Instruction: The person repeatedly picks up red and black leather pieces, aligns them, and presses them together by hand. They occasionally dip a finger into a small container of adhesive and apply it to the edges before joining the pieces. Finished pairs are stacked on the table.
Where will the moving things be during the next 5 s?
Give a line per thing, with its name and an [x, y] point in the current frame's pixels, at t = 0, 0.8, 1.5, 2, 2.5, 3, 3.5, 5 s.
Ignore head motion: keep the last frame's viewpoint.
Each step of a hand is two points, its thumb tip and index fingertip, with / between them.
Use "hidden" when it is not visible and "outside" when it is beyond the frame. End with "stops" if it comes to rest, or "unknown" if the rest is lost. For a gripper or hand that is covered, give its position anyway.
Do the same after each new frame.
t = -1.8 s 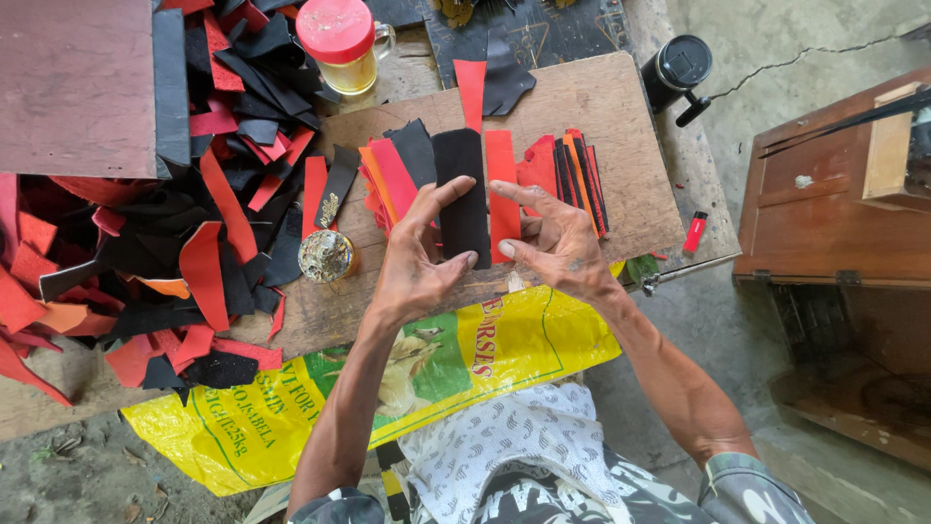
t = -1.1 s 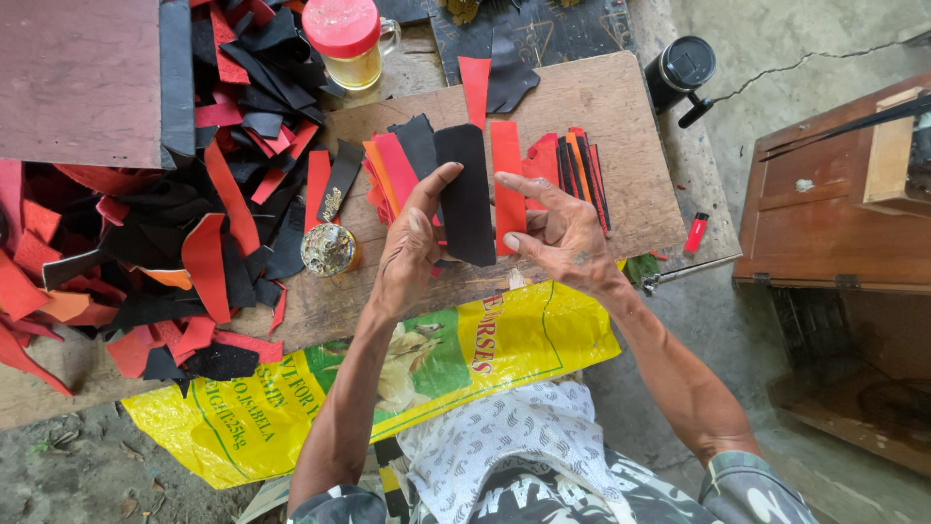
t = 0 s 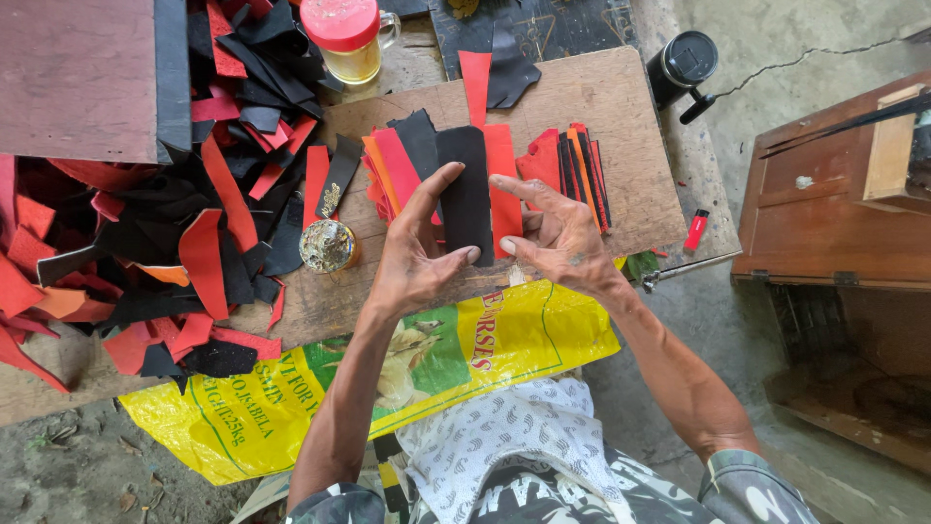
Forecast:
wide black leather strip: [465, 195] [462, 193] [461, 192] [464, 198] [462, 202] [463, 203] [466, 200] [447, 169]
narrow red leather strip: [503, 191] [504, 185] [504, 185] [506, 189] [502, 195] [499, 196] [503, 194] [545, 159]
left hand: [485, 254]/[457, 166] [489, 253]/[467, 172] [480, 251]/[465, 168] [481, 238]/[466, 174] [479, 243]/[465, 179] [471, 228]/[460, 177] [468, 226]/[466, 180] [481, 224]/[434, 162]
right hand: [506, 249]/[497, 179] [501, 252]/[495, 188] [499, 250]/[495, 187] [506, 241]/[497, 191] [502, 247]/[492, 199] [502, 240]/[497, 190] [507, 237]/[500, 189] [520, 225]/[552, 152]

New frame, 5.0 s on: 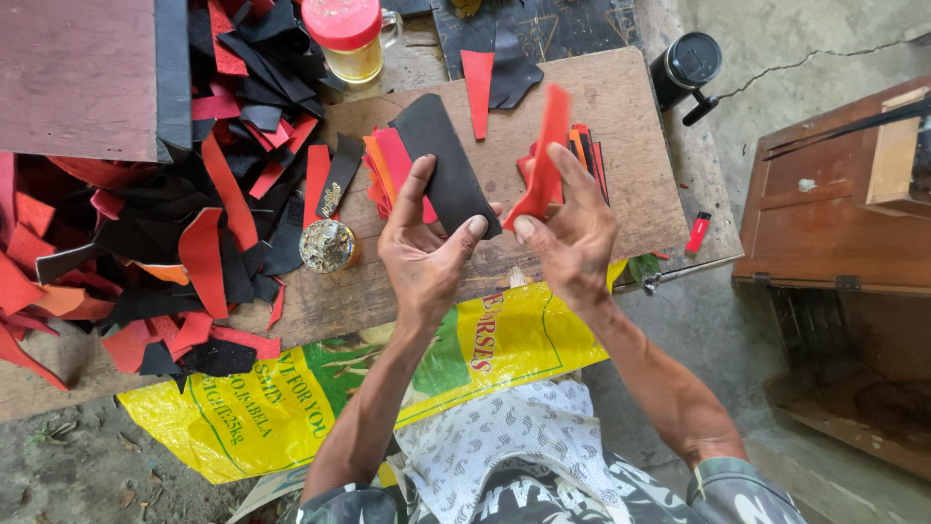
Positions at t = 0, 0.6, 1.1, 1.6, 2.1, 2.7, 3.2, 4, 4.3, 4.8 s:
wide black leather strip: [448, 170] [466, 181] [457, 173] [462, 179] [461, 183] [464, 183] [465, 191] stops
narrow red leather strip: [545, 160] [523, 177] [521, 170] [510, 175] [510, 180] [506, 185] [508, 190] stops
left hand: [481, 225]/[435, 163] [493, 239]/[448, 160] [494, 236]/[436, 156] [493, 238]/[443, 155] [483, 234]/[446, 160] [482, 239]/[450, 165] [480, 231]/[451, 173] stops
right hand: [520, 226]/[553, 154] [516, 241]/[524, 148] [511, 242]/[526, 152] [511, 245]/[512, 155] [511, 238]/[510, 161] [509, 243]/[507, 170] [511, 234]/[510, 177] [511, 235]/[508, 179] [509, 236]/[507, 178] [502, 236]/[506, 187]

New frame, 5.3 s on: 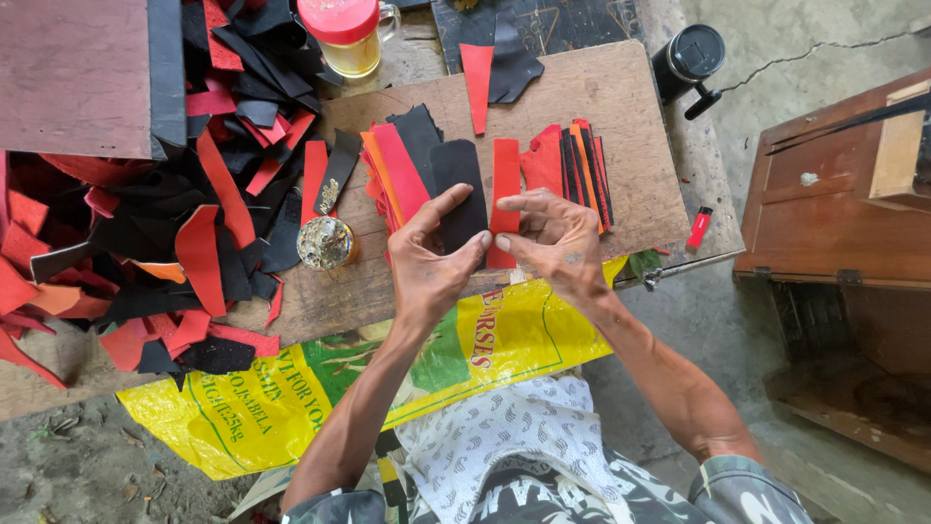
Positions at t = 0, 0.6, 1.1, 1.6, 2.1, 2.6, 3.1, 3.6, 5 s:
wide black leather strip: [460, 204] [463, 218] [470, 228] [468, 234] [471, 247] [471, 247] [470, 247] [474, 255] [473, 275]
narrow red leather strip: [505, 204] [503, 215] [506, 226] [507, 232] [508, 241] [509, 245] [506, 246] [511, 255] [508, 275]
left hand: [488, 236]/[466, 187] [485, 241]/[471, 199] [491, 249]/[477, 201] [486, 241]/[472, 199] [489, 241]/[474, 200] [489, 242]/[477, 206] [486, 240]/[476, 206] [488, 241]/[476, 209] [480, 236]/[473, 214]

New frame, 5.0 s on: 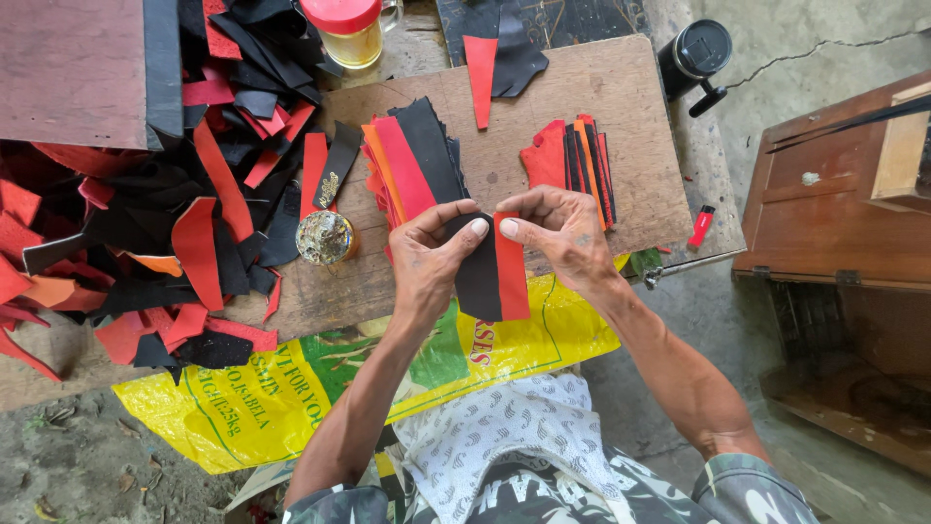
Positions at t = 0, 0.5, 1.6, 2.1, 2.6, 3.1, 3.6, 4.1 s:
wide black leather strip: [474, 266] [471, 267] [471, 240] [463, 234] [453, 234] [442, 222] [426, 194] [420, 174]
narrow red leather strip: [511, 266] [509, 268] [508, 240] [500, 232] [491, 227] [477, 207] [464, 177] [452, 164]
left hand: [482, 226]/[475, 203] [483, 228]/[476, 206] [471, 209]/[470, 197] [460, 205]/[456, 200] [468, 197]/[453, 178] [445, 180]/[431, 155] [429, 147]/[401, 106] [427, 133]/[406, 96]
right hand: [508, 227]/[504, 209] [507, 230]/[505, 208] [509, 207]/[491, 199] [496, 221]/[479, 205] [479, 244]/[468, 229] [478, 254]/[472, 251] [488, 259]/[495, 189] [585, 208]/[585, 208]

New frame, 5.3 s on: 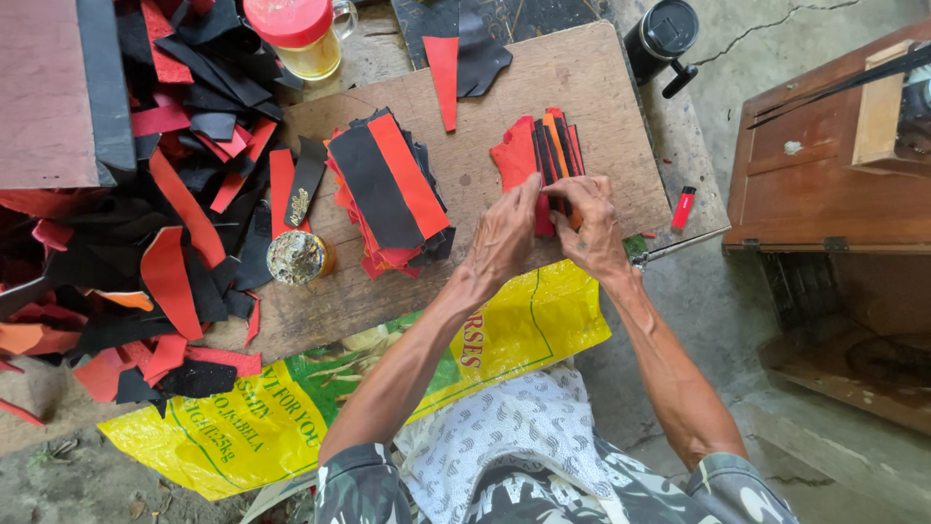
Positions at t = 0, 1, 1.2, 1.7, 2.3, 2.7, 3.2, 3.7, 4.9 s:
broad tapered red leather piece: [518, 163] [467, 207] [462, 218] [430, 208] [467, 223] [448, 215] [453, 205] stops
tapered black leather piece: hidden [495, 213] [490, 225] [552, 186] [508, 205] [498, 195] [503, 182] stops
left hand: [528, 214]/[535, 173] [461, 218]/[475, 216] [456, 226]/[467, 211] [415, 212]/[410, 187] [471, 244]/[449, 201] [479, 252]/[453, 198] [466, 262]/[453, 189] [462, 260]/[447, 185] [479, 262]/[441, 182]
right hand: [556, 215]/[549, 188] [506, 243]/[525, 181] [499, 259]/[490, 208] [550, 216]/[571, 173] [513, 231]/[539, 157] [504, 251]/[499, 196] [507, 253]/[504, 178] [506, 253]/[507, 168] [510, 252]/[512, 167]

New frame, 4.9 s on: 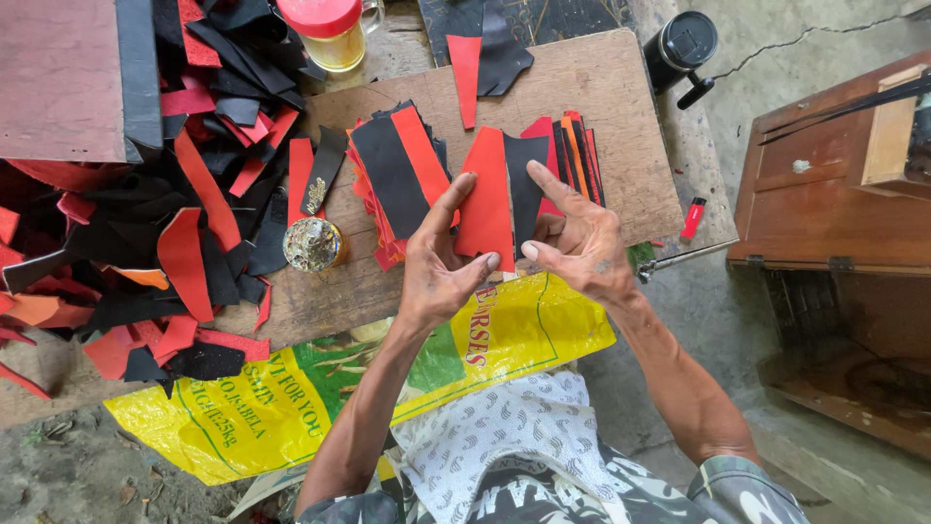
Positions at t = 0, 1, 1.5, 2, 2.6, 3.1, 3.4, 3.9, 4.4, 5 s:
broad tapered red leather piece: [484, 201] [486, 197] [479, 200] [483, 208] [487, 218] [485, 220] [483, 220] [485, 222] [485, 229] [484, 234]
tapered black leather piece: [525, 185] [526, 183] [527, 184] [528, 184] [534, 202] [531, 207] [529, 207] [530, 209] [527, 218] [529, 219]
right hand: [530, 250]/[536, 168] [529, 250]/[535, 165] [522, 250]/[536, 165] [521, 250]/[538, 167] [533, 248]/[523, 195] [527, 245]/[521, 193] [522, 247]/[521, 192] [522, 250]/[521, 195] stops

